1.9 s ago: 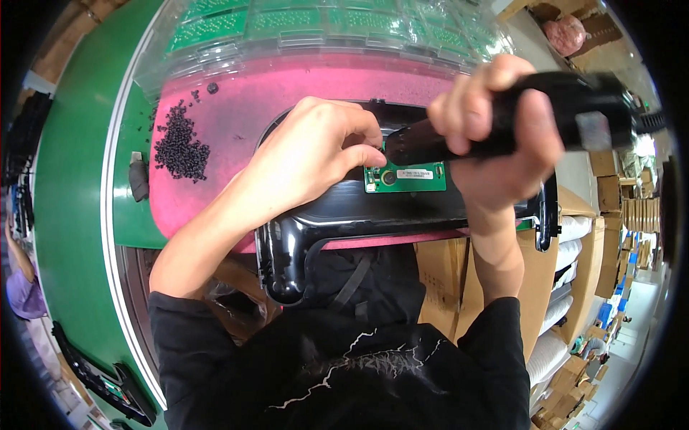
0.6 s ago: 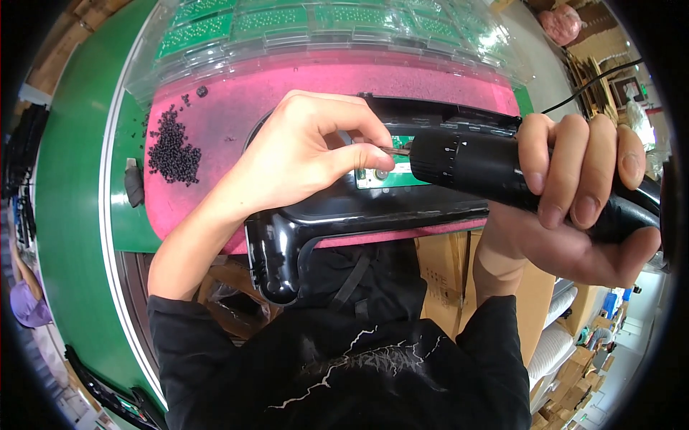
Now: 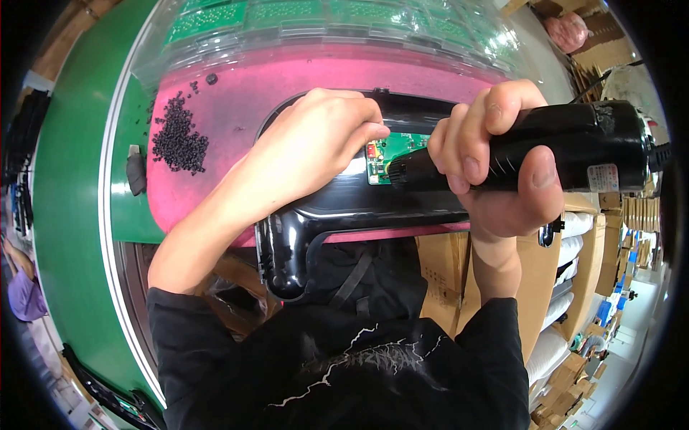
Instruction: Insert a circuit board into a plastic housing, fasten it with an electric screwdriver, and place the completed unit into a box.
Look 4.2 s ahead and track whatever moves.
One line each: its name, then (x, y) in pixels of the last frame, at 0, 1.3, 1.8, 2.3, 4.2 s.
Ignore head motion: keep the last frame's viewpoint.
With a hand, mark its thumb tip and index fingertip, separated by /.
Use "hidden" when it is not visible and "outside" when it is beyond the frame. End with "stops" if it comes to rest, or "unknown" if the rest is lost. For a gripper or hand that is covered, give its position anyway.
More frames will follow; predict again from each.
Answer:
black electric screwdriver: (522, 150) (579, 184) (569, 171) (535, 120) (527, 89)
glossy black plastic housing: (404, 191) (404, 191) (404, 191) (411, 183) (50, 255)
green circuit board: (401, 156) (401, 156) (401, 156) (407, 166) (54, 259)
left hand: (373, 129)/(369, 125) (407, 161)/(415, 143) (406, 169)/(406, 157) (375, 119)/(381, 93) (49, 166)/(37, 147)
right hand: (553, 162)/(488, 117) (608, 192)/(570, 143) (579, 176)/(548, 146) (573, 104)/(553, 95) (555, 263)/(551, 267)

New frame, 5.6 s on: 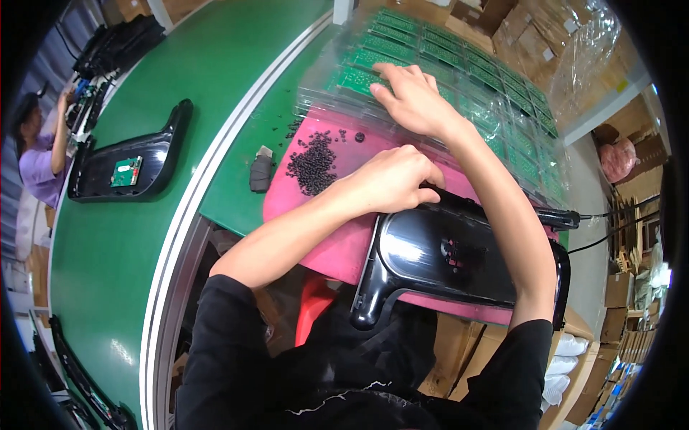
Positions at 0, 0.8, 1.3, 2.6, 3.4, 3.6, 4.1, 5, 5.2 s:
black electric screwdriver: (544, 217) (544, 217) (544, 217) (544, 217) (544, 217) (544, 217) (533, 209) (531, 197) (544, 209)
glossy black plastic housing: (458, 256) (442, 258) stops
green circuit board: (361, 80) (477, 133) (451, 199) (429, 248) (439, 248) (449, 237) stops
left hand: (432, 198)/(434, 189) (438, 174)/(439, 159) (450, 221)/(462, 183) (410, 252)/(440, 212) (412, 247)/(440, 204) (427, 191)/(436, 160) (315, 176)/(324, 153) (449, 197)/(454, 193) (448, 204)/(447, 203)
right hand: (377, 86)/(379, 63) (516, 130)/(525, 129) (505, 219)/(511, 202) (475, 267)/(487, 233) (475, 265)/(486, 229) (485, 262)/(502, 215) (564, 208)/(566, 195) (582, 185)/(563, 166) (602, 217)/(583, 184)

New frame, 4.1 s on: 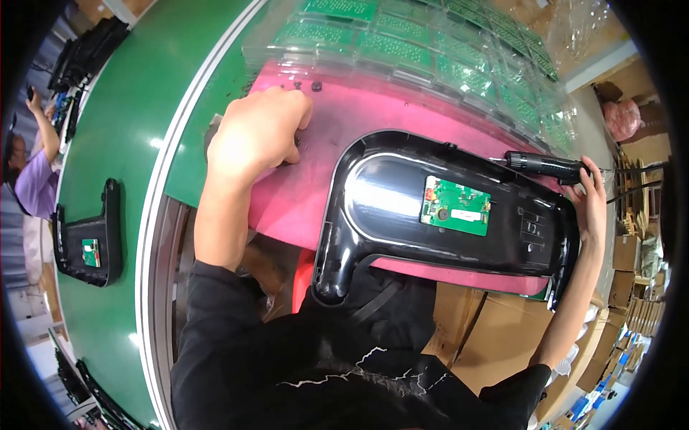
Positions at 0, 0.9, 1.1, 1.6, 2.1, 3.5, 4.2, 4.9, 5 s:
black electric screwdriver: (547, 166) (554, 187) (572, 215) (567, 208) (574, 181) (568, 184) (565, 174) (547, 143) (547, 133)
left hand: (285, 152)/(291, 122) (454, 172)/(459, 165) (452, 180)/(450, 178) (451, 188)/(455, 170) (450, 181)/(441, 161) (441, 181)/(441, 172) (433, 153)/(448, 142) (434, 151)/(432, 145) (434, 153)/(432, 147)
right hand: (582, 170)/(584, 154) (621, 182)/(602, 151) (640, 245)/(628, 194) (622, 251)/(616, 186) (590, 166)/(575, 146) (622, 183)/(598, 143) (621, 152)/(584, 109) (531, 120)/(512, 107) (521, 115)/(504, 107)

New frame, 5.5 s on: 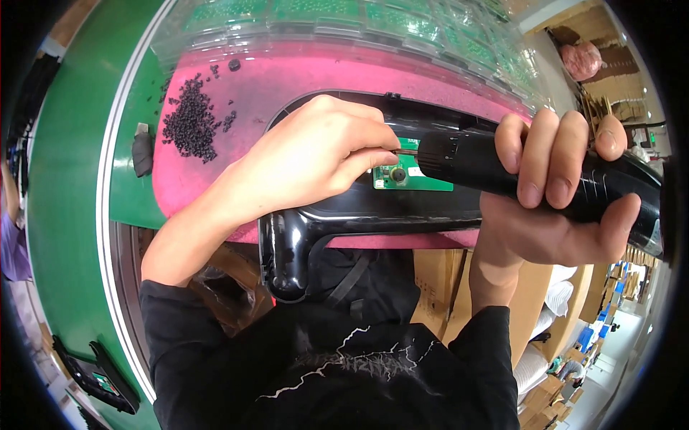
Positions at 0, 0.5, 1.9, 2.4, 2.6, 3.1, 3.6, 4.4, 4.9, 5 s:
black electric screwdriver: (533, 174) (538, 203) (549, 214) (565, 184) (563, 180) (548, 144) (518, 106) stops
glossy black plastic housing: (411, 193) (411, 193) (411, 193) (411, 193) (411, 193) (411, 185) (425, 192) hidden hidden hidden
green circuit board: (412, 168) (412, 168) (412, 168) (412, 168) (412, 168) (411, 171) (407, 185) hidden hidden hidden
left hand: (385, 157)/(387, 144) (384, 165)/(388, 155) (393, 183)/(406, 159) (363, 126)/(344, 55) (350, 100)/(343, 49) (353, 125)/(357, 96) (346, 133)/(348, 122) (60, 152)/(62, 165) (61, 139)/(49, 138) (53, 142)/(41, 142)
right hand: (638, 226)/(612, 149) (621, 279)/(612, 189) (622, 301)/(621, 204) (584, 189)/(561, 155) (578, 186)/(556, 152) (579, 125)/(556, 116) (609, 208)/(612, 187) (532, 277)/(526, 284) (529, 287)/(518, 287) (527, 285)/(515, 284)

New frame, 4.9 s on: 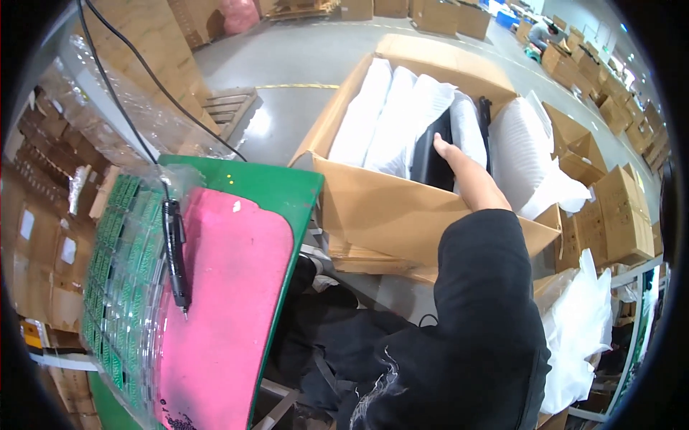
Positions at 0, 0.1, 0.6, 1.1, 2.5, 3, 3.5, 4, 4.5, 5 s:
glossy black plastic housing: (433, 153) (426, 152) (405, 63) (255, 234) (241, 333) stops
green circuit board: hidden hidden hidden hidden (142, 331) (197, 332) (225, 334) (230, 343) (232, 342) (230, 331)
left hand: outside outside outside (137, 370)/(129, 350) (157, 379)/(114, 378) (190, 384)/(146, 367) (215, 393)/(183, 372) (220, 395)/(190, 377) (219, 395)/(190, 376) (216, 390)/(186, 373)
right hand: (430, 127)/(433, 139) (428, 130)/(429, 142) (391, 57)/(399, 54) (315, 221)/(313, 218) (122, 345)/(111, 350) (195, 349)/(162, 326) (216, 333)/(182, 318) (222, 337)/(192, 328) (223, 336)/(193, 326) (222, 329)/(191, 324)

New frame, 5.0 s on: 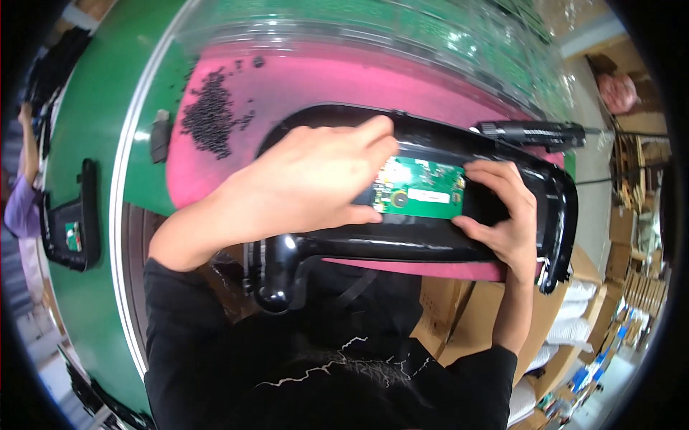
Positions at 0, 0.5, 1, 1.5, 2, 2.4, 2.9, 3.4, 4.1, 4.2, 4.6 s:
black electric screwdriver: (531, 133) (531, 133) (529, 87) (532, 83) (549, 127) (558, 136) (575, 144) (561, 126) (538, 117) (539, 117) (562, 120)
green circuit board: (420, 188) (416, 169) stops
left hand: (361, 209)/(382, 152) (230, 69)/(227, 62) (248, 56)/(250, 44) (335, 58)/(340, 47) (402, 106)/(409, 94) (410, 122)/(415, 101) (417, 120)/(439, 100) (396, 130)/(430, 130) (410, 132)/(414, 122) (412, 129)/(416, 122) (414, 113)/(434, 108)
right hand: (460, 218)/(472, 175) (577, 146)/(579, 134) (560, 78)/(570, 77) (589, 65)/(557, 43) (637, 150)/(599, 90) (641, 193)/(615, 126) (626, 166)/(602, 108) (580, 116)/(556, 91) (612, 157)/(584, 91) (612, 162)/(584, 91) (603, 129)/(576, 89)

